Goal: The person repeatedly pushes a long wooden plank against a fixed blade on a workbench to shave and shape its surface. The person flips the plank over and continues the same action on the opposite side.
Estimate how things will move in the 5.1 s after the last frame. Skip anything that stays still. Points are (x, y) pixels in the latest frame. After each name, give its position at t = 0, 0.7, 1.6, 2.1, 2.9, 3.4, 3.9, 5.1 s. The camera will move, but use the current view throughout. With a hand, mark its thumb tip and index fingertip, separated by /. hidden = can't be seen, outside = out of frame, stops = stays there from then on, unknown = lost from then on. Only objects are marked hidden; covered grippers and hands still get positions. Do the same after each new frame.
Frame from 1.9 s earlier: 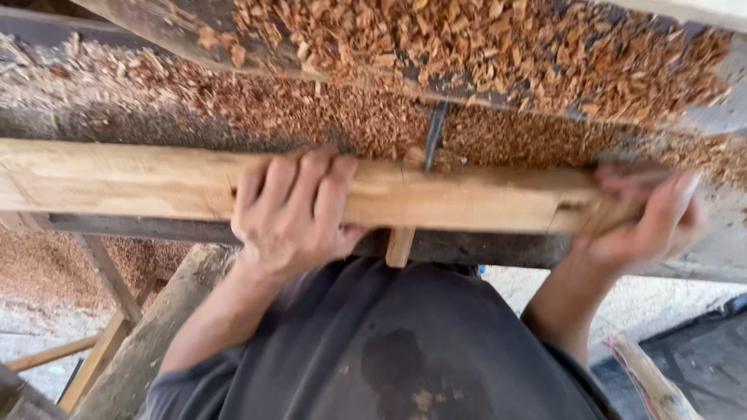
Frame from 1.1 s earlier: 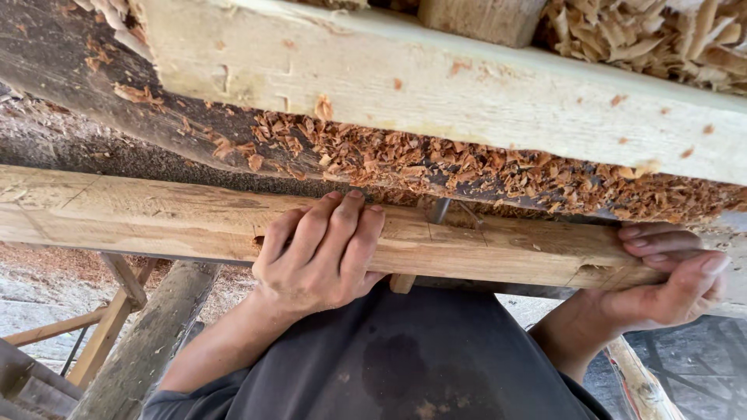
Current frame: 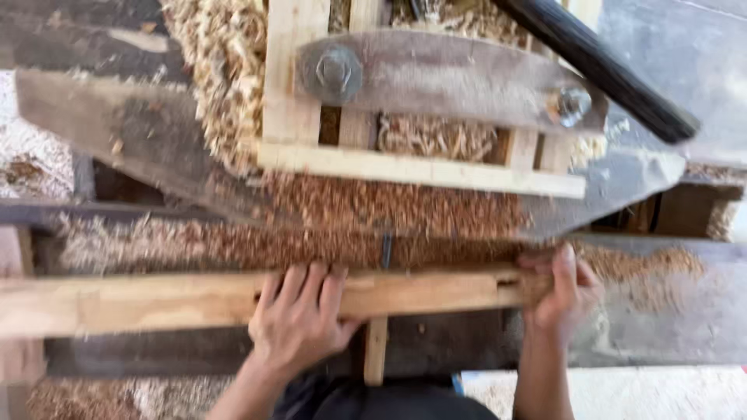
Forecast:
long wooden plank with slots: (286, 299) (254, 296) (298, 307) (300, 313) (228, 296) (224, 286) (228, 281) (200, 281)
left hand: (357, 310)/(333, 269) (362, 324)/(332, 278) (332, 301)/(322, 271) (343, 305)/(325, 277) (350, 315)/(327, 267) (355, 310)/(332, 263) (361, 307)/(335, 258) (341, 307)/(311, 267)
right hand: (566, 250)/(541, 261) (558, 263)/(541, 281) (431, 301)/(444, 277) (429, 313)/(446, 290) (426, 302)/(445, 273) (428, 301)/(443, 268) (430, 299)/(449, 265) (405, 299)/(428, 264)

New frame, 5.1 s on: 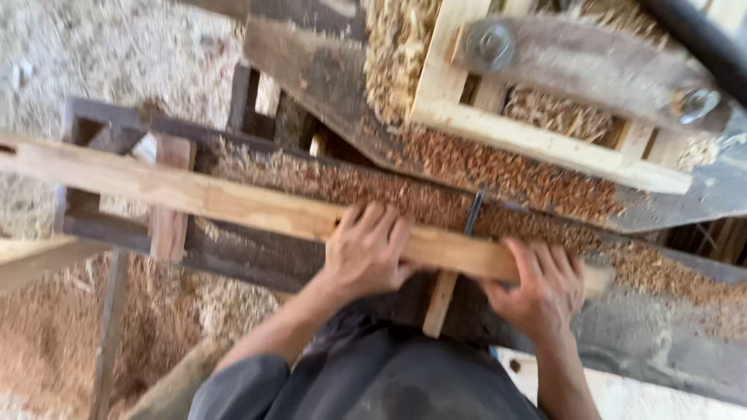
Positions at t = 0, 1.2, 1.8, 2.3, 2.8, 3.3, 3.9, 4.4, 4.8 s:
long wooden plank with slots: (309, 218) (335, 228) (343, 233) (353, 230) (367, 238) (370, 239) (386, 306) (375, 294) (372, 290)
left hand: (421, 266)/(405, 224) (424, 268)/(409, 225) (419, 269)/(410, 221) (440, 266)/(415, 223) (433, 262)/(417, 222) (414, 260)/(400, 227) (409, 314)/(413, 306) (399, 318)/(403, 305) (399, 306)/(405, 298)
right hand: (477, 273)/(508, 245) (479, 278)/(504, 251) (484, 277)/(511, 247) (484, 275)/(512, 248) (485, 275)/(513, 255) (478, 272)/(501, 251) (477, 344)/(507, 340) (475, 337)/(509, 327) (472, 331)/(508, 318)

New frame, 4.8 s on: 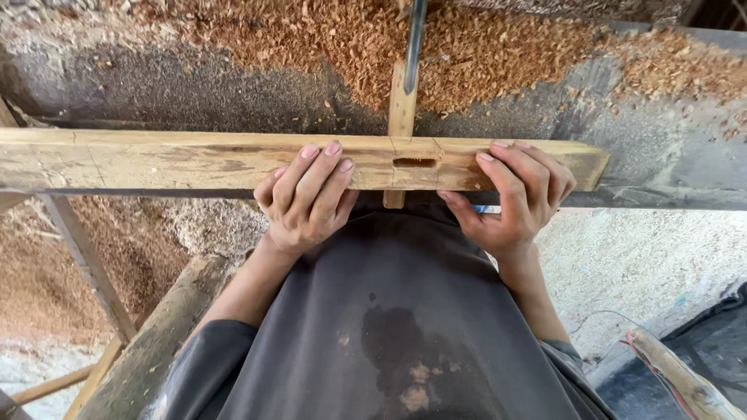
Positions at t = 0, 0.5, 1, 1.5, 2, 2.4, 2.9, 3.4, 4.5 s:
long wooden plank with slots: (303, 162) (254, 164) (340, 139) (400, 145) (395, 138) (375, 142) (375, 132) (373, 123) (384, 129)
left hand: (348, 175)/(349, 163) (283, 189)/(193, 151) (233, 151)/(161, 102) (305, 171)/(278, 107) (309, 154)/(296, 106) (296, 140)/(295, 106) (289, 131)/(282, 103) (282, 119)/(283, 90) (289, 124)/(281, 77)
right hand: (440, 185)/(483, 159) (470, 185)/(508, 143) (636, 168)/(675, 126) (440, 163)/(485, 106) (443, 148)/(475, 106) (455, 144)/(481, 116) (445, 137)/(473, 106) (450, 129)/(478, 100) (446, 135)/(481, 98)

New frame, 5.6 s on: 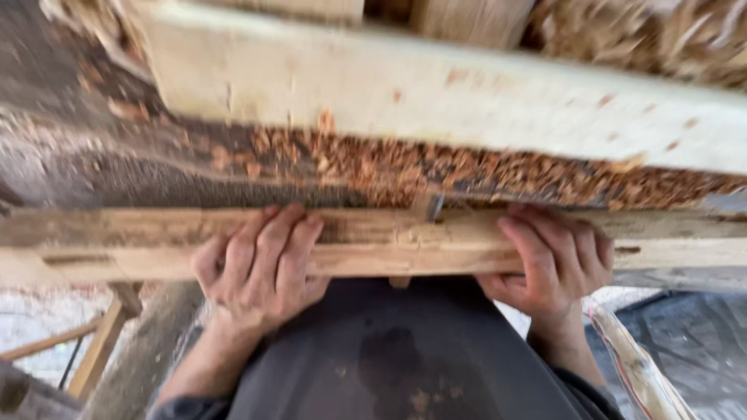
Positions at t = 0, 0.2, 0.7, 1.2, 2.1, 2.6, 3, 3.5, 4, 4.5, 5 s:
long wooden plank with slots: (385, 243) (389, 240) (396, 233) (400, 222) (393, 242) (393, 238) (394, 230) (395, 224) (391, 246) (394, 242) (394, 241)
left hand: (311, 236)/(307, 212) (313, 241)/(311, 212) (311, 226)/(309, 200) (315, 219)/(319, 195) (321, 236)/(324, 210) (326, 224)/(326, 204) (324, 218)/(328, 191) (316, 219)/(316, 195) (335, 252)/(338, 222) (337, 238)/(342, 215) (336, 237)/(343, 210)
right hand: (476, 248)/(508, 223) (476, 240)/(511, 219) (485, 237)/(517, 218) (483, 237)/(522, 205) (488, 247)/(521, 219) (491, 245)/(527, 219) (494, 241)/(532, 216) (505, 217)/(544, 183) (503, 250)/(533, 219) (513, 242)/(539, 222) (511, 242)/(541, 219)

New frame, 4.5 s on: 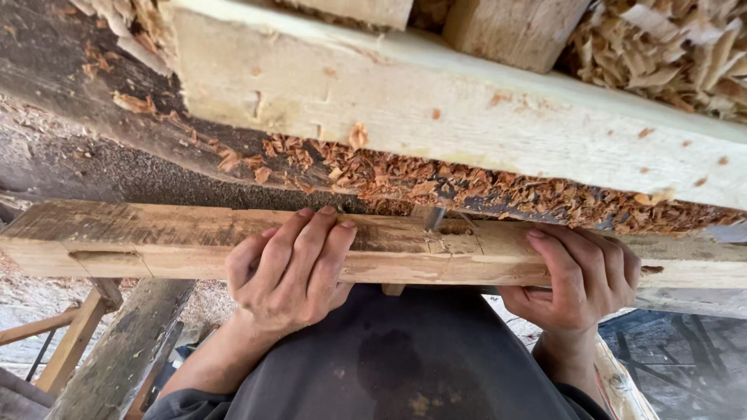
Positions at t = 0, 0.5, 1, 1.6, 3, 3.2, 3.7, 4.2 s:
long wooden plank with slots: (391, 250) (391, 248) (395, 239) (398, 232) (382, 241) (413, 226) (451, 232) (409, 241)
left hand: (334, 243)/(341, 219) (333, 241)/(343, 214) (332, 228)/(346, 200) (338, 226)/(335, 201) (330, 236)/(331, 208) (323, 215)/(320, 191) (326, 231)/(321, 200) (335, 226)/(337, 194)
right hand: (508, 256)/(535, 238) (507, 256)/(537, 236) (509, 250)/(544, 232) (516, 245)/(554, 212) (495, 253)/(530, 229) (492, 245)/(526, 222) (490, 235)/(534, 215) (489, 241)/(526, 221)

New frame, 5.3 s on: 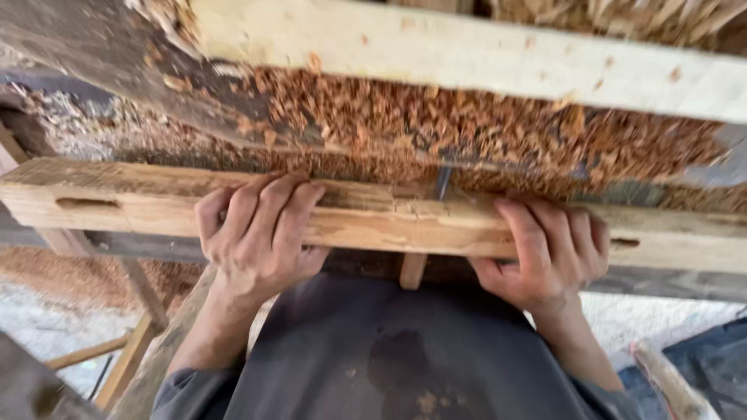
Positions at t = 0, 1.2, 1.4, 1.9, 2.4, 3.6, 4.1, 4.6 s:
long wooden plank with slots: (391, 219) (472, 214) (459, 214) (477, 210) (433, 209) (413, 281) (489, 227) (491, 166)
left hand: (314, 209)/(320, 178) (358, 201)/(338, 176) (344, 201)/(322, 173) (346, 202)/(313, 170) (360, 203)/(341, 168) (354, 290)/(327, 286) (286, 280)/(222, 239) (275, 235)/(254, 210)
right hand: (468, 233)/(505, 206) (501, 226)/(547, 195) (485, 223)/(531, 188) (473, 222)/(525, 183) (501, 212)/(542, 185) (464, 293)/(505, 286) (479, 343)/(499, 342) (478, 344)/(493, 337)

